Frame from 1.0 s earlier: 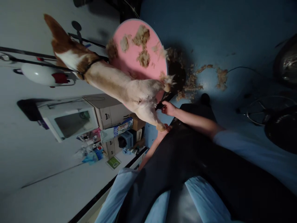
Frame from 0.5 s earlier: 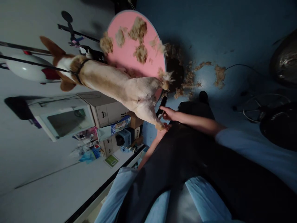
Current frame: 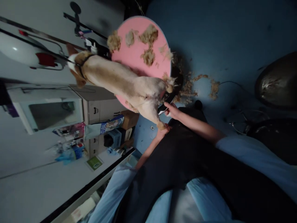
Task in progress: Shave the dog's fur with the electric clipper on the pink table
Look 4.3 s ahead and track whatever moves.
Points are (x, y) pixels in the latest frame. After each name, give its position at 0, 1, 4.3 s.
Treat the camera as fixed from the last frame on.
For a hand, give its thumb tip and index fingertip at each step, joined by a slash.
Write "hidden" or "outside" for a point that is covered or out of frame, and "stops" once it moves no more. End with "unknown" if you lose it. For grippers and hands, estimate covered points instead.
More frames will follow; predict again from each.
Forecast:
black electric clipper: (166, 107) (174, 94) (140, 96)
right hand: (161, 104)/(165, 108) (169, 87)/(170, 95) (146, 100)/(145, 96)

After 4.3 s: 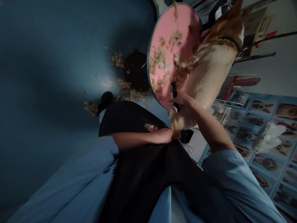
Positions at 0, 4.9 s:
black electric clipper: (174, 96) (155, 118)
right hand: (170, 103)/(173, 102) (156, 123)/(158, 121)

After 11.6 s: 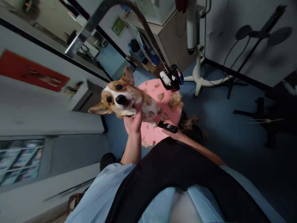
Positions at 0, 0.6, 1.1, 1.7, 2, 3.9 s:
black electric clipper: (168, 127) (159, 111) (155, 116) (157, 120) (161, 115) (151, 132)
tan and white corgi dog: (132, 101) (127, 105) (123, 114) (125, 110) (124, 106) (129, 101)
left hand: (128, 108)/(128, 104) (129, 121)/(123, 120) (129, 129)/(124, 132) (130, 120)/(129, 124) (133, 116)/(129, 122) (131, 116)/(127, 120)
right hand: (162, 130)/(162, 125) (154, 117)/(152, 111) (151, 121)/(149, 117) (153, 124)/(150, 120) (154, 120)/(151, 116) (148, 131)/(143, 130)

